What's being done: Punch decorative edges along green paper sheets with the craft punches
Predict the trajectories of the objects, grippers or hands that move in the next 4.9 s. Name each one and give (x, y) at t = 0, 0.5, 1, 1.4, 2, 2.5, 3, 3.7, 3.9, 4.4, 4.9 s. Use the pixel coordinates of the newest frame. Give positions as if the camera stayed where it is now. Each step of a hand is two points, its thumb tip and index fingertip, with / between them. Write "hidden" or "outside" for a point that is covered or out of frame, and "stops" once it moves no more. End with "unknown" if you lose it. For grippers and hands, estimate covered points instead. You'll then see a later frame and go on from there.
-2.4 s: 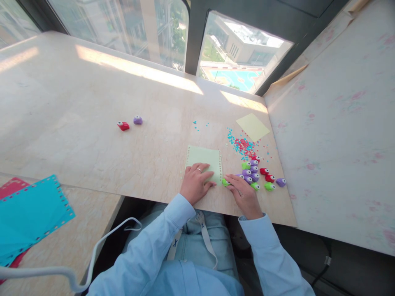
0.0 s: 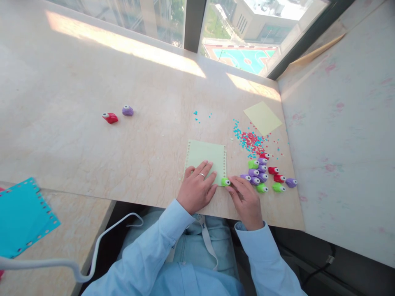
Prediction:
green craft punch: (225, 182) (225, 182) (225, 182) (225, 183) (224, 182) (225, 182) (233, 184) (233, 183) (235, 182) (242, 186) (243, 186)
left hand: (217, 185)/(217, 175) (217, 184)/(217, 174) (216, 185)/(217, 175) (216, 184)/(217, 174) (216, 184)/(217, 174) (216, 184)/(216, 175) (216, 184)/(216, 175) (213, 180)/(214, 169) (201, 168)/(208, 157) (196, 173)/(196, 163) (195, 183)/(197, 168)
right hand: (230, 186)/(226, 178) (230, 187)/(226, 179) (238, 185)/(236, 180) (227, 182)/(233, 180) (227, 181)/(231, 178) (227, 181)/(229, 177) (234, 187)/(230, 179) (233, 188)/(232, 178) (235, 187)/(235, 178) (244, 193)/(243, 183) (222, 191)/(226, 177)

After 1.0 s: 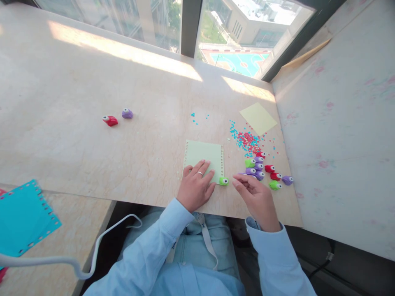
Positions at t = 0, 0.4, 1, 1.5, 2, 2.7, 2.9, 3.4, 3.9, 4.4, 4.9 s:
green craft punch: (223, 181) (223, 181) (223, 181) (224, 181) (231, 183) (231, 182) (233, 181) (240, 184) stops
light green paper sheet with punched edges: (204, 162) (204, 162) (204, 162) (204, 162) (204, 162) (198, 165) (201, 164) (203, 163) (204, 168) (205, 170) (204, 172)
left hand: (215, 183)/(216, 174) (215, 183)/(215, 173) (214, 183)/(215, 173) (214, 183)/(215, 174) (214, 183)/(214, 174) (211, 178)/(212, 168) (199, 167)/(206, 157) (195, 172)/(195, 163) (194, 182)/(196, 167) (194, 186)/(196, 174) (120, 137)/(112, 125)
right hand: (235, 182)/(234, 178) (225, 180)/(231, 178) (225, 180)/(229, 177) (226, 180)/(227, 176) (232, 185)/(228, 178) (232, 186)/(230, 177) (234, 186)/(233, 177) (242, 191)/(241, 182) (220, 190)/(225, 177) (224, 188)/(225, 178) (216, 188)/(218, 176)

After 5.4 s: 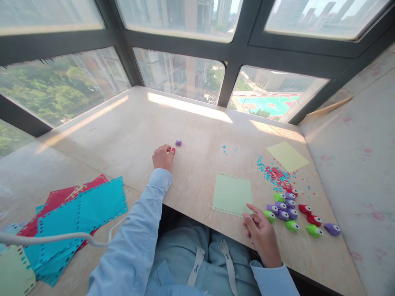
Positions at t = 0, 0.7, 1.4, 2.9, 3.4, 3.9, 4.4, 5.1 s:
red craft punch: (171, 150) (210, 180) (215, 178) stops
light green paper sheet with punched edges: (233, 195) (233, 195) (232, 194) (241, 202) stops
left hand: (172, 152)/(172, 149) (216, 182)/(211, 177) (224, 211)/(223, 205) (216, 178)/(215, 168) (231, 182)/(232, 179) (233, 181)/(233, 184) (230, 178)/(232, 172) (228, 177)/(233, 173)
right hand: (244, 212)/(246, 205) (247, 214)/(250, 204) (255, 211)/(251, 205) (258, 196)/(254, 196) (264, 200)/(260, 200) stops

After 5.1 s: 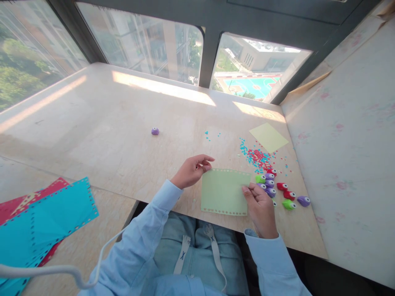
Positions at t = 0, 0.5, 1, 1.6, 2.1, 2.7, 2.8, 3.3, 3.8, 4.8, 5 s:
light green paper sheet with punched edges: (225, 192) (221, 192) (216, 192) (212, 190) (211, 192) (212, 191) (212, 191) (207, 193) (209, 195) stops
left hand: (209, 167)/(214, 162) (197, 174)/(199, 166) (191, 173)/(198, 169) (194, 172)/(198, 168) (195, 171)/(197, 167) (194, 171)/(195, 164) (193, 171)/(195, 165) (194, 172)/(196, 165) (195, 172)/(199, 166) stops
right hand: (243, 187)/(241, 186) (239, 186)/(236, 185) (233, 185)/(229, 186) (229, 183)/(226, 183) (228, 184)/(225, 185) (226, 188)/(226, 185) (229, 197)/(233, 187) (215, 196)/(217, 182) (220, 195)/(215, 184) (220, 193)/(211, 184) (220, 192)/(212, 183)

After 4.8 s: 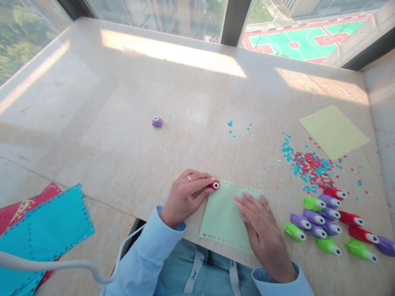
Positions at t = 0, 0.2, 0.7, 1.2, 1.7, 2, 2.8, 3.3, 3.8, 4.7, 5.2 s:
left hand: (213, 188)/(219, 182) (212, 188)/(219, 182) (211, 189)/(218, 180) (212, 189)/(219, 183) (211, 188)/(213, 176) (213, 182)/(211, 179) (224, 184)/(213, 179) (223, 188)/(213, 180) (223, 187)/(214, 177) (224, 178)/(211, 182) (222, 177)/(213, 174)
right hand: (246, 217)/(235, 205) (246, 216)/(236, 204) (244, 218)/(238, 204) (240, 218)/(234, 204) (247, 220)/(242, 209) (252, 228)/(246, 220) (263, 248)/(259, 238) (264, 249)/(256, 239) (265, 251)/(255, 240) (271, 255)/(263, 243) (271, 256)/(262, 242)

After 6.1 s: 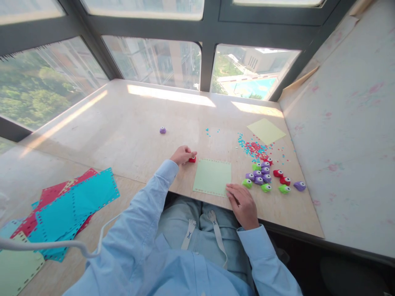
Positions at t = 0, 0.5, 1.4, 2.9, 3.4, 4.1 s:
red craft punch: (192, 159) (191, 157) (228, 174) (238, 164) stops
light green paper sheet with punched edges: (212, 178) (212, 178) (212, 178) (220, 176) stops
left hand: (199, 153)/(190, 154) (192, 161)/(194, 157) (229, 177)/(227, 176) (228, 174)/(225, 164) stops
right hand: (230, 193)/(225, 189) (230, 193)/(224, 190) (228, 176)/(228, 173) (240, 166)/(234, 162) stops

